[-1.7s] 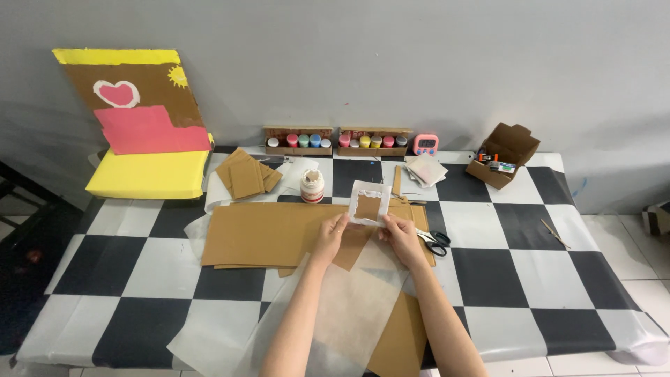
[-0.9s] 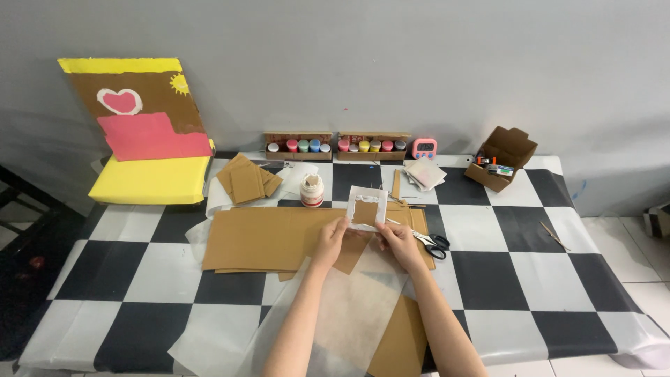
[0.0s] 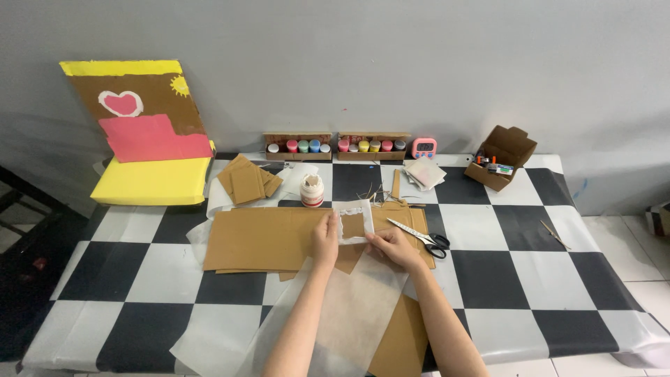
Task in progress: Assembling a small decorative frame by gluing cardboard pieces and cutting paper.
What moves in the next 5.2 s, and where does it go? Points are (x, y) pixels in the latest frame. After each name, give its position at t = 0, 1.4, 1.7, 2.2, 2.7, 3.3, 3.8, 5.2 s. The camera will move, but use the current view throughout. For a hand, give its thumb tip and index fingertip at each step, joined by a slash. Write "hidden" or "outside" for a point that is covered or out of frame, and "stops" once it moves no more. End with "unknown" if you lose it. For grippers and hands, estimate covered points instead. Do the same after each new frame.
cardboard square wrapped in white paper: (353, 223) (353, 227) (354, 228) (361, 228) (361, 232) (362, 234) (367, 224) (357, 210)
left hand: (333, 215)/(341, 218) (329, 215)/(338, 223) (333, 216)/(339, 224) (335, 216)/(342, 229) (345, 218)/(346, 232) (345, 219)/(347, 232) (338, 212)/(354, 225) (336, 214)/(336, 198)
right hand: (365, 237)/(371, 255) (367, 230)/(377, 249) (370, 228)/(377, 245) (374, 225)/(372, 237) (377, 221)/(376, 236) (378, 219)/(376, 231) (388, 214)/(383, 221) (382, 219)/(379, 205)

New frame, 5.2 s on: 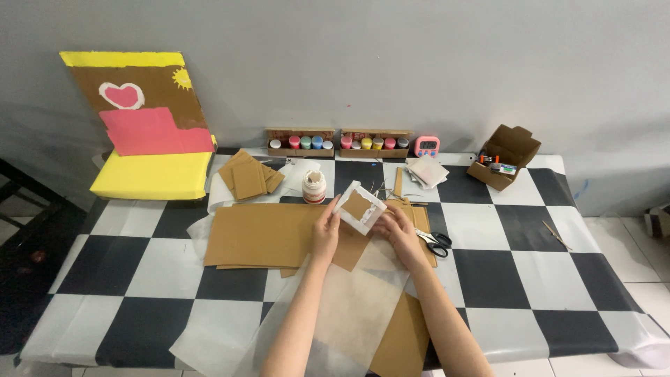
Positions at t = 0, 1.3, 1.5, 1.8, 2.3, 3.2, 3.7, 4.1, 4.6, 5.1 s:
left hand: (338, 212)/(338, 195) (348, 215)/(347, 208) (346, 212)/(344, 207) (348, 213)/(344, 207) (349, 213)/(342, 212) (352, 216)/(345, 217) (349, 213)/(338, 211) (351, 217)/(345, 201) (355, 219)/(355, 213) (351, 217)/(350, 213)
right hand: (384, 217)/(381, 203) (381, 206)/(380, 200) (378, 213)/(377, 202) (370, 215)/(374, 206) (373, 210)/(376, 208) (373, 209)/(376, 211) (373, 211)/(376, 212) (376, 210)/(384, 199) (382, 207)/(380, 204) (358, 221)/(362, 215)

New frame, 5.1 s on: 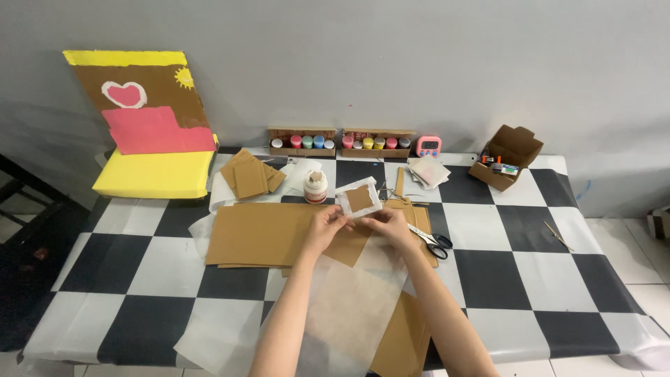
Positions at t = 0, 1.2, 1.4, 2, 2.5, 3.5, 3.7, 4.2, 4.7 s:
left hand: (352, 217)/(351, 213) (364, 218)/(357, 222) (377, 219)/(354, 230) (361, 215)/(358, 234) (362, 217)/(358, 231) (367, 221)/(362, 235) stops
right hand: (360, 221)/(364, 216) (380, 209)/(376, 212) (378, 209)/(374, 215) (382, 209)/(378, 216) (371, 218)/(373, 226) (370, 219)/(373, 230) (373, 214)/(373, 227) (373, 216)/(372, 227) (367, 221)/(372, 229)

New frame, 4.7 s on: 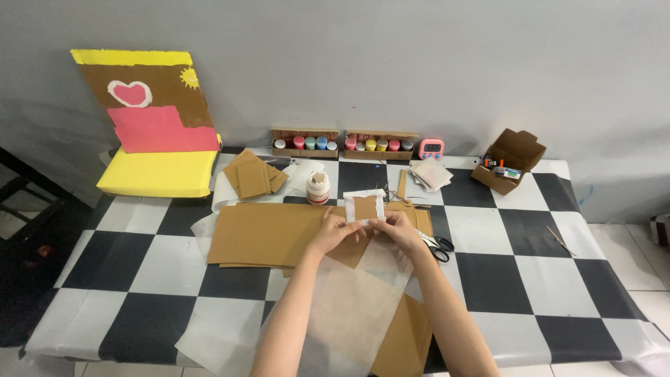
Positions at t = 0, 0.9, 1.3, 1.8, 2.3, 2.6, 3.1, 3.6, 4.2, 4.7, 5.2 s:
cardboard square wrapped in white paper: (364, 207) (364, 206) (366, 205) (435, 170) (433, 171) stops
large translucent white paper sheet: (347, 311) (347, 311) (347, 311) (347, 311) (347, 311) (347, 311) (347, 311) (353, 310) (359, 302) (361, 269) (368, 266)
left hand: (367, 221)/(360, 240) (361, 217)/(361, 237) (362, 218)/(360, 236) (362, 218)/(364, 235) (366, 222)/(363, 240) (366, 221)/(364, 239) (365, 218)/(365, 235) (376, 252)/(369, 231) (357, 228)/(356, 221) (351, 220)/(345, 204) (358, 224)/(351, 207)
right hand: (369, 223)/(374, 231) (374, 218)/(378, 231) (377, 216)/(375, 218) (443, 182)/(444, 179) (438, 186)/(438, 190) (437, 189)/(436, 187) (434, 187)/(432, 172) (376, 224)/(375, 212) (314, 218)/(311, 205) (248, 198)/(261, 177) (258, 200)/(271, 175)

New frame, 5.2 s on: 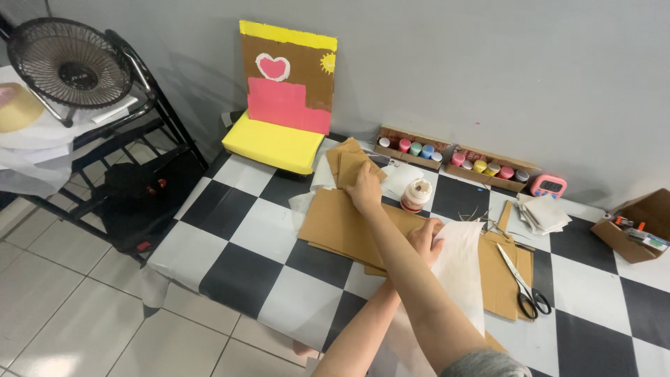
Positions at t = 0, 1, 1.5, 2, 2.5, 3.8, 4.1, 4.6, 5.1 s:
large translucent white paper sheet: (452, 288) (439, 303) (433, 316) (428, 318) (424, 323) (375, 266) (369, 245) (374, 247) (376, 229)
small brown cardboard rectangle: (353, 170) (354, 166) (474, 219) (464, 237) (477, 238) (509, 240) (506, 242) (506, 241) (490, 258)
wide brown cardboard sheet: (492, 343) (492, 343) (492, 343) (492, 343) (492, 343) (440, 358) (419, 357) stops
left hand: (443, 240)/(442, 222) (433, 238)/(440, 209) (431, 232)/(416, 193) (427, 220)/(432, 204) (446, 237)/(455, 227) (442, 294)/(432, 245) (408, 295)/(425, 250) (457, 288)/(443, 247) (449, 269)/(450, 233)
right hand: (346, 190)/(365, 169) (342, 179)/(361, 150) (454, 238)/(483, 219) (449, 258)/(466, 228) (467, 261)/(481, 223) (483, 256)/(513, 229) (481, 258)/(509, 230) (480, 257)/(505, 230) (466, 277)/(479, 242)

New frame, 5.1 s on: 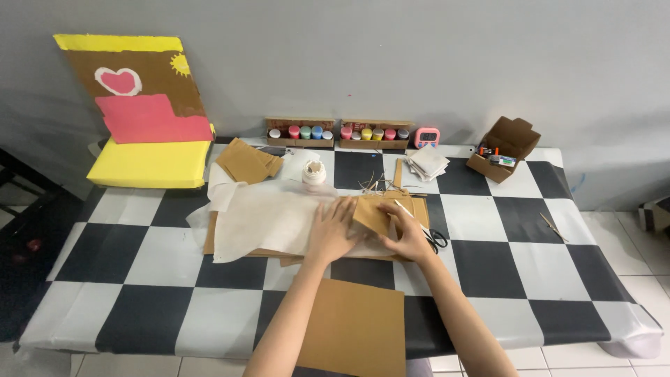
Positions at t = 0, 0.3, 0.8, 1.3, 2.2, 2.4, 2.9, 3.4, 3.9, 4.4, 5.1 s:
large translucent white paper sheet: (283, 220) (283, 219) (282, 220) (282, 220) (282, 220) (282, 220) (284, 228) (283, 238) (284, 243) (334, 283) (362, 281)
small brown cardboard rectangle: (373, 216) (368, 229) (370, 229) (368, 229) (401, 201) stops
black-handled scissors: (431, 235) (431, 235) (431, 235) (431, 235) (420, 227) (421, 228) (416, 204) (400, 200) (408, 199) (429, 195) (404, 209)
left hand: (361, 236)/(355, 203) (342, 216)/(352, 206) (357, 222)/(351, 210) (357, 222)/(350, 210) (356, 225)/(351, 218) (352, 218)/(355, 217) (373, 230)/(350, 209) (343, 234)/(344, 218) (343, 234)/(344, 218) (349, 232)/(342, 197) (341, 227)/(334, 189)
right hand: (377, 238)/(380, 204) (380, 248)/(372, 215) (389, 241)/(379, 206) (387, 238)/(385, 204) (433, 242)/(430, 228) (436, 245)/(431, 227) (397, 225)/(405, 209) (386, 217)/(395, 202) (392, 216)/(403, 200) (412, 213)/(419, 195) (403, 227)/(401, 213)

